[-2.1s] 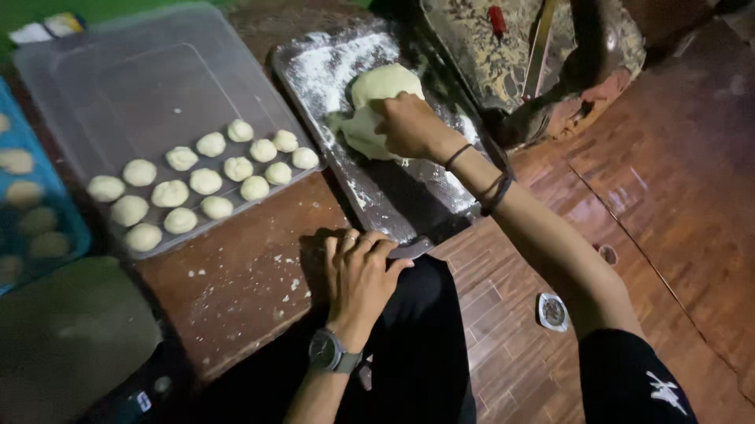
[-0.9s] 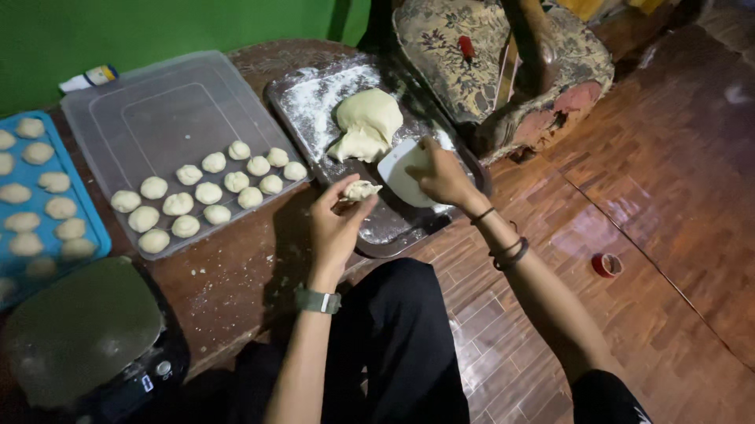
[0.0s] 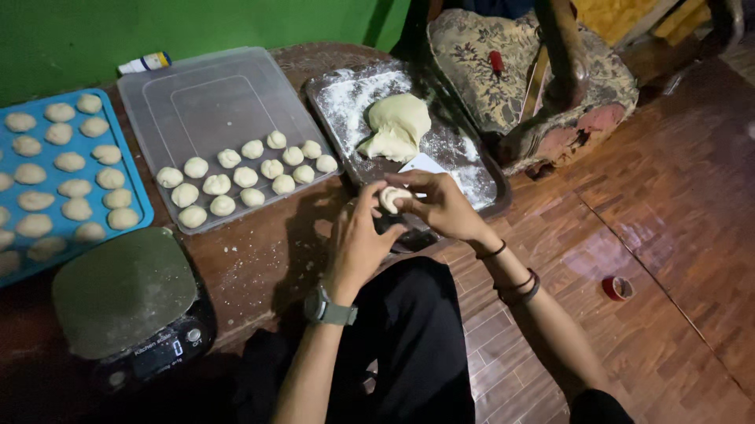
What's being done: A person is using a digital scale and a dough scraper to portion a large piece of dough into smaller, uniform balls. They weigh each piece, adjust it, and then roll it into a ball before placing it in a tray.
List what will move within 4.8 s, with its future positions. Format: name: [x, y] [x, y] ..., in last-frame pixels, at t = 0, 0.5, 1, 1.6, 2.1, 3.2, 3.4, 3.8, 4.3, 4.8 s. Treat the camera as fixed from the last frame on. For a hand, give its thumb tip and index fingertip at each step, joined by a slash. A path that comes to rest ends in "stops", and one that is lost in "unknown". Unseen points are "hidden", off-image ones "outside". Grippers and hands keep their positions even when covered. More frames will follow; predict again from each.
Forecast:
dough portion: [394, 198] [393, 204] [389, 211] [175, 231] [85, 270] [90, 301] [107, 291] [81, 283] [46, 288] [60, 285]
left hand: [403, 235]/[384, 189] [385, 220]/[391, 198] [395, 220]/[389, 211] [181, 229]/[184, 227] [106, 279]/[87, 263] [69, 285]/[50, 286] [149, 294]/[110, 274] [96, 286]/[76, 272] [60, 284]/[41, 280] [77, 288]/[61, 288]
right hand: [395, 210]/[384, 187] [381, 215]/[380, 210] [400, 207]/[395, 203] [414, 136]/[411, 148] [403, 147]/[396, 144] [397, 134]/[404, 132] [384, 154]/[382, 137] [252, 349]/[187, 334] [227, 356]/[192, 329] [312, 234]/[312, 222]

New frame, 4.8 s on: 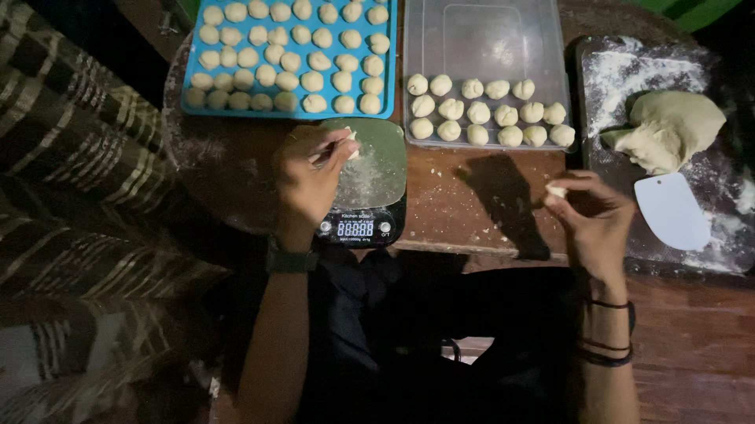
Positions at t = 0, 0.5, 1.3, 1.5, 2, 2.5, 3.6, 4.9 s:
dough portion: [352, 144] [362, 155] [360, 154] [360, 156] [361, 158] [362, 160] stops
tiny pinch of dough: [556, 191] [606, 183] [621, 180] [620, 181] [612, 183] [611, 182] [606, 189] [475, 227]
left hand: [357, 152]/[349, 146] [367, 159]/[360, 154] [367, 159]/[356, 152] [369, 159]/[356, 152] [369, 160]/[358, 152] [372, 165]/[360, 162] [339, 134]/[341, 143] [479, 232]/[475, 223]
right hand: [549, 204]/[554, 193] [611, 184]/[621, 170] [606, 191]/[632, 175] [617, 185]/[630, 177] [612, 191]/[628, 175] [608, 195]/[629, 175] [611, 189]/[631, 181] [474, 239]/[475, 223]

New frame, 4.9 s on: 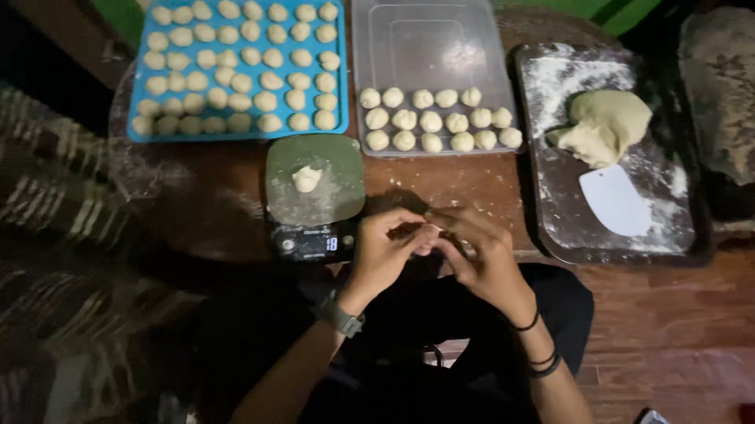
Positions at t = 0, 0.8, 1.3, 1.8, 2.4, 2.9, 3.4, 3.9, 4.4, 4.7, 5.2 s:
dough portion: [307, 179] [307, 179] [307, 179] [307, 179] [307, 179] [307, 179] [307, 179] [306, 174] [314, 167] [362, 184] [417, 222]
tiny pinch of dough: [429, 233] [441, 229] [469, 212] [459, 213] [460, 212] [484, 204] hidden hidden hidden hidden hidden
left hand: [435, 237]/[431, 229] [412, 222]/[415, 218] [313, 187]/[316, 174] [304, 175]/[304, 165] [298, 170]/[292, 161] [291, 169]/[285, 159] [297, 170]/[291, 163] [315, 187]/[310, 176] [312, 176]/[296, 165] [353, 194]/[343, 178] [412, 229]/[416, 214]
right hand: [428, 245]/[427, 229] [456, 242]/[454, 237] [468, 224]/[468, 216] [461, 227]/[458, 219] [475, 221]/[466, 204] [479, 219]/[497, 187] [642, 136]/[634, 146] [616, 141]/[611, 128] [649, 136]/[656, 124] [670, 140]/[654, 117] [421, 238]/[414, 208]

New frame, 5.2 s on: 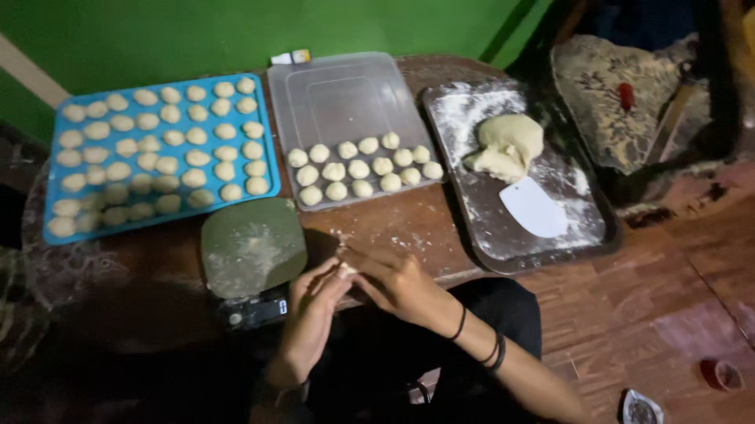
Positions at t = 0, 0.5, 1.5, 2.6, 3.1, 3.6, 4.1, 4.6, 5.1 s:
dough portion: [346, 271] [362, 259] hidden [363, 266] [377, 271] hidden hidden hidden hidden
left hand: [348, 277]/[351, 261] [366, 286]/[354, 244] [391, 298]/[394, 313] [362, 278]/[366, 269] [366, 280]/[376, 264] [345, 289]/[366, 262] [308, 311]/[359, 261] [295, 304]/[341, 255] [249, 303]/[316, 248]
right hand: [354, 285]/[341, 259] [371, 265]/[365, 257] [396, 263]/[378, 246] [364, 287]/[358, 259] [402, 245]/[368, 227] [341, 326]/[325, 249] [313, 361]/[299, 269] [300, 409]/[278, 309] outside/[265, 335]

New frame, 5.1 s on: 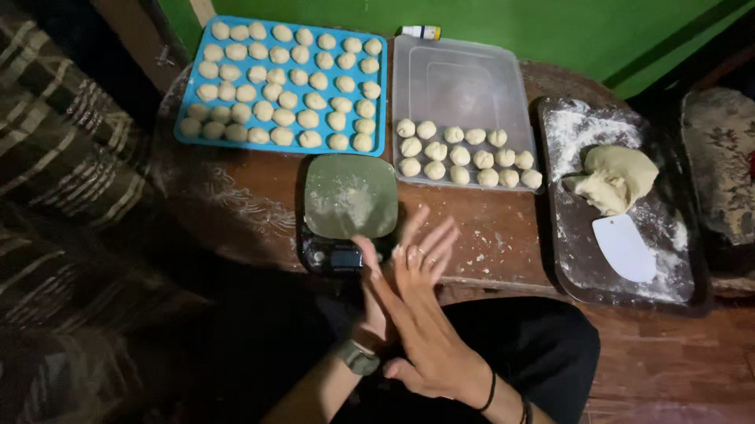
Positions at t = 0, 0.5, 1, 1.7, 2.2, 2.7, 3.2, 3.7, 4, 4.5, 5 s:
dough portion: hidden hidden [408, 288] [425, 271] [351, 188] [349, 195] [355, 190] [359, 190] [373, 181] [528, 130] [533, 137]
left hand: [360, 244]/[430, 215] [342, 247]/[417, 211] [341, 250]/[412, 213] [278, 249]/[347, 190] [190, 236]/[261, 188] [200, 228]/[268, 192] [205, 225]/[267, 194] [206, 227]/[260, 206] [208, 233]/[249, 247] [272, 215]/[297, 194] [248, 215]/[274, 204]
right hand: [396, 374]/[384, 276] [393, 368]/[385, 269] [398, 324]/[399, 236] [408, 283]/[410, 255] [346, 211]/[335, 177] [354, 216]/[346, 189] [372, 169]/[372, 153] [348, 208]/[353, 190] [374, 196]/[372, 182] [540, 133]/[529, 127] [569, 123]/[561, 109]

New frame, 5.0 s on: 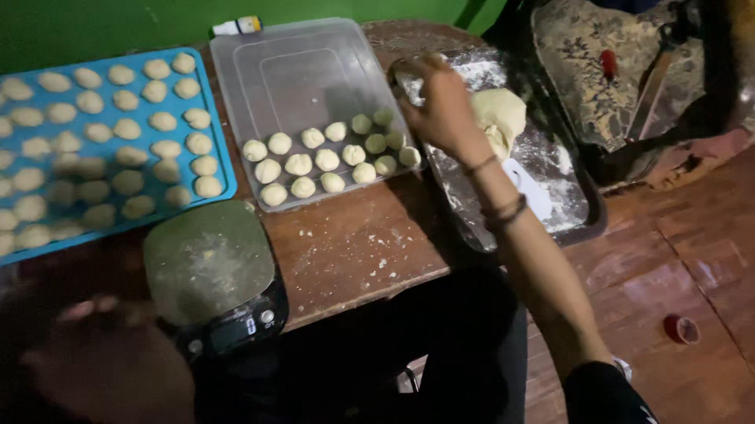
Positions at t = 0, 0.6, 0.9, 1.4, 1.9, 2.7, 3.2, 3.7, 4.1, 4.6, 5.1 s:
white plastic dough scraper: [531, 192] [531, 192] [531, 192] [506, 182] [462, 116] [467, 153] [511, 182] [527, 176] [524, 175] [526, 170] [520, 167]
small cut dough piece: hidden hidden hidden hidden hidden hidden [502, 199] [494, 184] [259, 214] [185, 274] [170, 281]
left hand: [49, 360]/[90, 325] [129, 347]/[140, 349] [202, 326]/[215, 323] [337, 324]/[339, 316] [367, 332]/[374, 328] [392, 319]/[401, 321] [510, 217]/[490, 190] [496, 194]/[498, 176] [276, 229]/[272, 205] [189, 275]/[180, 255] [160, 275]/[151, 274]
right hand: [407, 101]/[393, 88] [596, 210]/[586, 196] [546, 176]/[560, 178] [510, 189]/[529, 173] [475, 128]/[484, 117] [472, 158]/[484, 155] [526, 189]/[529, 174] [540, 197]/[554, 172] [535, 184]/[548, 173] [531, 170]/[545, 168] [526, 174]/[536, 163]

